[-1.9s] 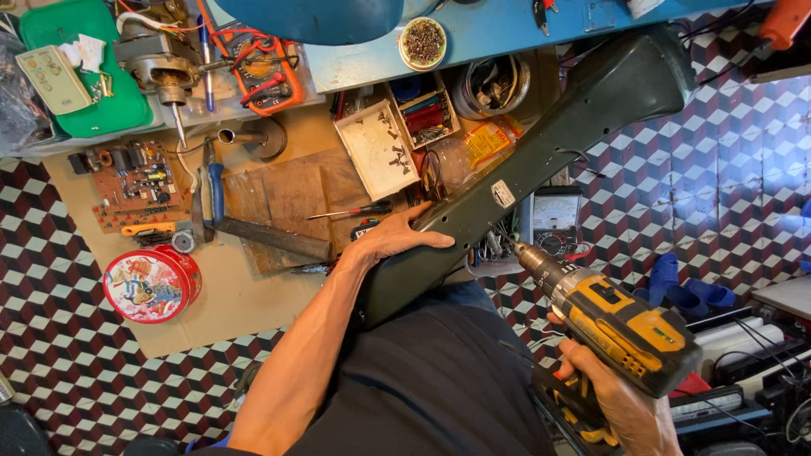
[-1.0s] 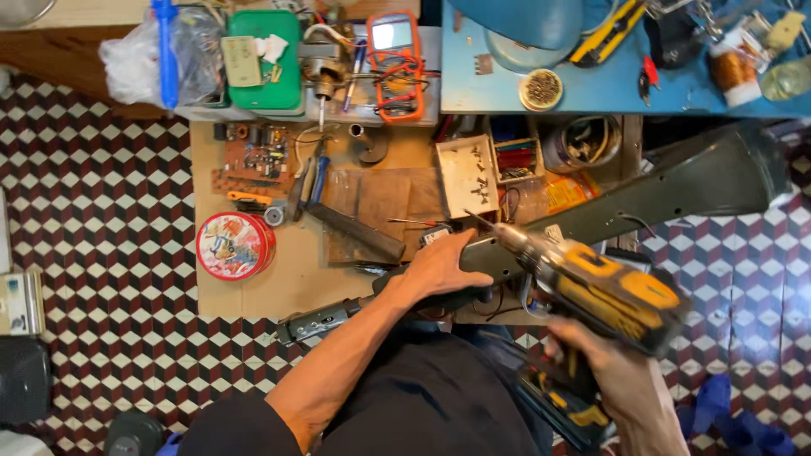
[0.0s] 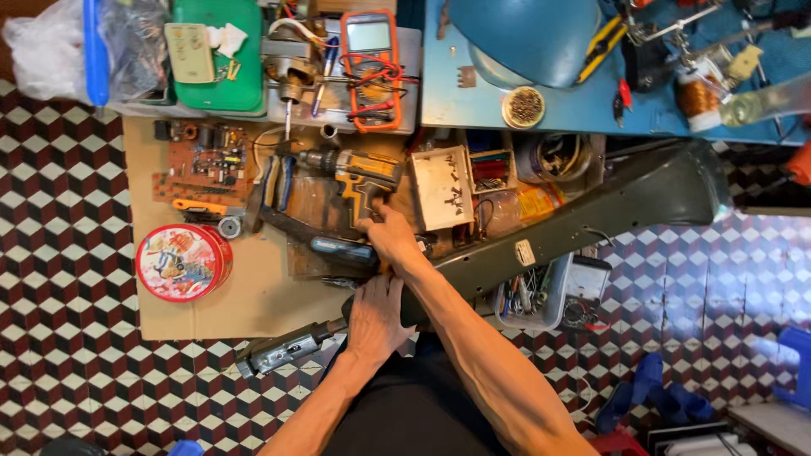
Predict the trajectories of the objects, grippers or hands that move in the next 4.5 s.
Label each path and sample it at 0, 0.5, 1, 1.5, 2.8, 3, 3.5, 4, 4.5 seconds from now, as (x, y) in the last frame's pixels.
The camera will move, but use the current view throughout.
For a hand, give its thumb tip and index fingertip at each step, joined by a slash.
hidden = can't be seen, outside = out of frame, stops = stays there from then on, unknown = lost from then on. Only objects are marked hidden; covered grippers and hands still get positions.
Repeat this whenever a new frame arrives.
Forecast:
dark green fan stand column: (525, 248) (541, 251) (597, 267) (632, 297) (611, 301) (633, 293) (627, 272) (647, 276) (622, 263)
left hand: (414, 323)/(400, 276) (412, 322)/(402, 271) (435, 331)/(435, 262) (490, 356)/(471, 297) (469, 285)/(487, 296) (450, 249)/(476, 252) (451, 259)/(457, 247) (441, 331)/(451, 335) (428, 258)/(436, 273)
right hand: (363, 213)/(367, 209) (566, 216)/(544, 216) (614, 234)/(592, 230) (629, 296)/(591, 269) (633, 309)/(607, 282) (655, 309)/(626, 268) (640, 289)/(600, 239) (641, 294)/(590, 236) (628, 272)/(591, 240)

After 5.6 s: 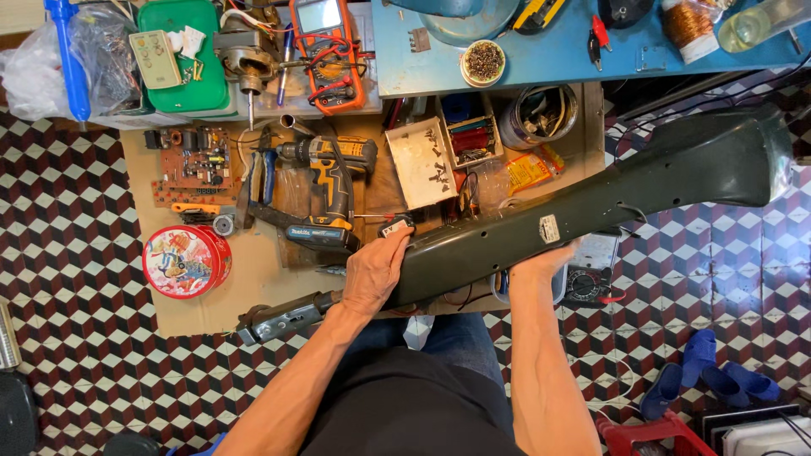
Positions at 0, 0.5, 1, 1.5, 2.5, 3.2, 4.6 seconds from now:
dark green fan stand column: (549, 224) (521, 212) (513, 213) (506, 204) stops
left hand: (405, 241)/(408, 228) (397, 239)/(400, 227) (411, 187)/(410, 185) (407, 164)/(409, 164) (405, 160)/(415, 148) (408, 167)/(411, 154) (413, 187)/(424, 163)
right hand: (583, 221)/(563, 189) (578, 210)/(545, 186) (572, 217)/(540, 208) (575, 237)/(558, 236) (503, 217)/(511, 207) (505, 211)/(515, 198) (463, 219)/(472, 208)

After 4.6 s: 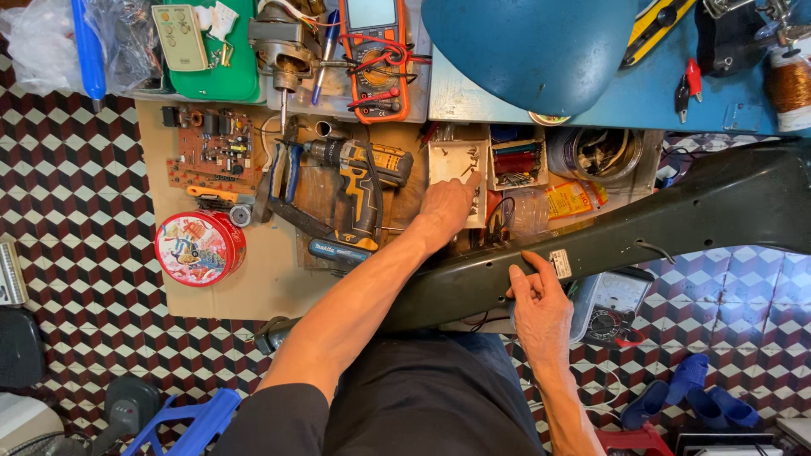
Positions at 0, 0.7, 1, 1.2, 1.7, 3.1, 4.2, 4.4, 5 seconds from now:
small dark screw: hidden hidden hidden hidden hidden (461, 207) (472, 203) (463, 199) (485, 247)
left hand: (455, 202)/(471, 176) (456, 213)/(456, 211) (467, 221)/(467, 219) (456, 217)/(457, 218) (451, 209)/(458, 204) (452, 204)/(459, 188) (447, 198)/(460, 189) (449, 198)/(464, 187) (469, 233)/(478, 237)
right hand: (513, 272)/(523, 254) (515, 275)/(524, 257) (501, 281)/(507, 260) (501, 281)/(507, 260) (502, 280)/(508, 260) (504, 273)/(509, 255) (506, 269)/(509, 254) (507, 268)/(510, 253) (492, 264)/(503, 242)

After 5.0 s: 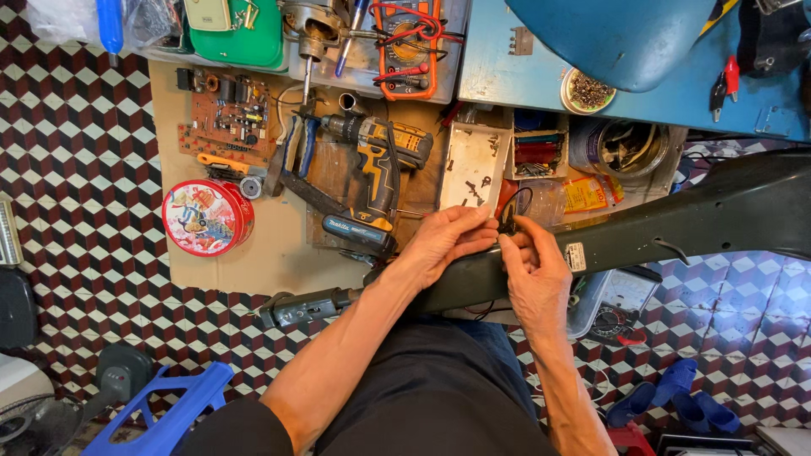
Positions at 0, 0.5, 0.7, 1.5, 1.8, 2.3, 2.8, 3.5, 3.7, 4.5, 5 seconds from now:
small dark screw: (495, 225) (506, 220) (518, 223) (516, 225) (530, 215) (512, 183) (508, 180) (516, 190) (513, 191) (511, 200) (516, 199)
small dark screw: hidden hidden hidden hidden (480, 160) (478, 166) (475, 164) (469, 168) (476, 176) (477, 183) (460, 176)
left hand: (481, 210)/(489, 216) (491, 209)/(506, 220) (480, 174)/(477, 162) (488, 144)/(482, 140) (478, 157)/(475, 152) (458, 165)/(477, 162) (462, 166)/(474, 166) (453, 168)/(474, 164) (464, 176)/(475, 167) (467, 188)/(473, 176) (456, 180)/(460, 167)
right hand: (504, 241)/(516, 220) (506, 226)/(514, 217) (519, 225)/(528, 225) (518, 233)/(522, 225) (534, 221)/(535, 207) (512, 193)/(522, 173) (512, 189)/(521, 163) (529, 192)/(515, 174) (528, 200)/(512, 178) (508, 206)/(511, 192) (513, 205)/(515, 191)

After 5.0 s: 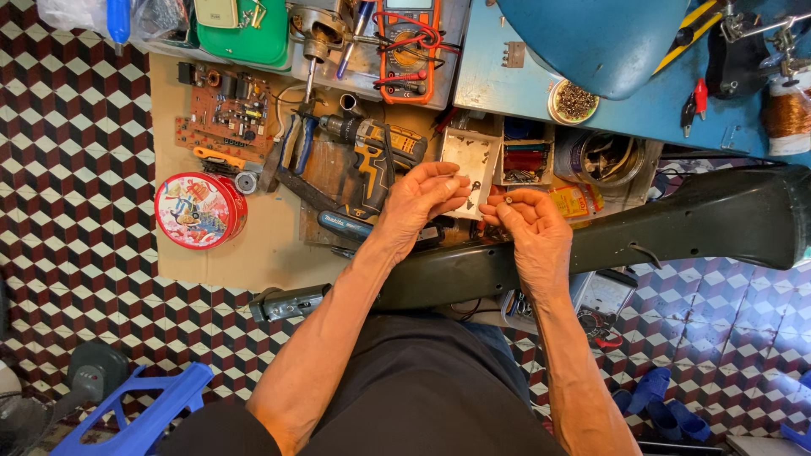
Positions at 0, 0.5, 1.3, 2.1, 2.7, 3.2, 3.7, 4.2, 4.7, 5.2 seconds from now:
dark green fan stand column: (573, 250) (573, 250) (573, 250) (573, 250) (573, 250) (573, 250) (573, 250) (561, 255) (586, 272) (556, 267)
small dark screw: (507, 200) (520, 227) (520, 259) hidden hidden hidden hidden hidden hidden hidden
small dark screw: (455, 177) (409, 162) (444, 213) hidden hidden hidden hidden hidden hidden hidden
left hand: (452, 181)/(455, 170) (398, 169)/(404, 162) (437, 213)/(455, 198) (620, 341)/(625, 332) (760, 385)/(746, 372) (750, 327)/(755, 311) outside/(756, 263) (794, 232)/(737, 244) outside/(774, 292) outside/(765, 316)
right hand: (505, 205)/(506, 193) (525, 229)/(529, 227) (533, 271)/(527, 252) (725, 413)/(707, 395) outside/(807, 392) outside outside outside/(801, 264) outside (755, 174)/(740, 168)

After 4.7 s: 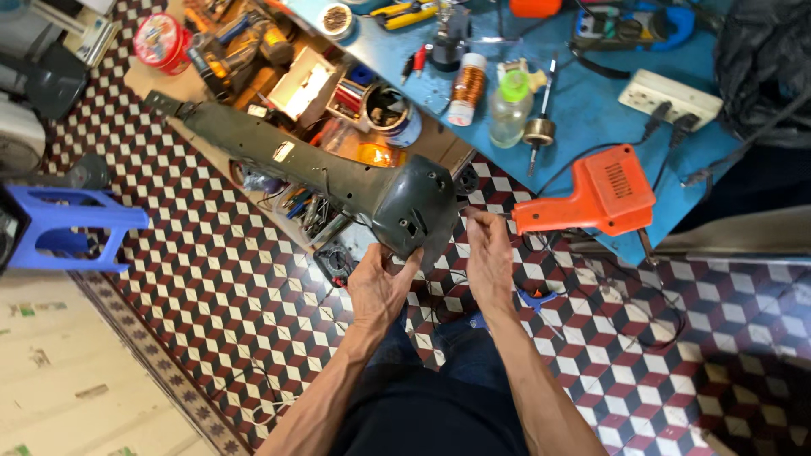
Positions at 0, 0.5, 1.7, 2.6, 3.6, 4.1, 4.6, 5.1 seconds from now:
dark green fan stand column: (283, 153) (291, 161) (308, 180) (191, 85) (149, 16) (172, 27) (176, 30) (181, 47)
left hand: (420, 252)/(395, 248) (402, 270)/(374, 260) (224, 162)/(246, 181) (70, 43)/(119, 71) (87, 12)/(125, 51) (102, 20)/(159, 48) (120, 37)/(159, 50) (152, 77)/(164, 78)
right hand: (474, 223)/(470, 215) (464, 183)/(462, 179) (413, 173)/(418, 181) (290, 118)/(280, 129) (224, 78)/(229, 82) (218, 67)/(225, 70) (204, 63)/(210, 69) (194, 68)/(198, 71)

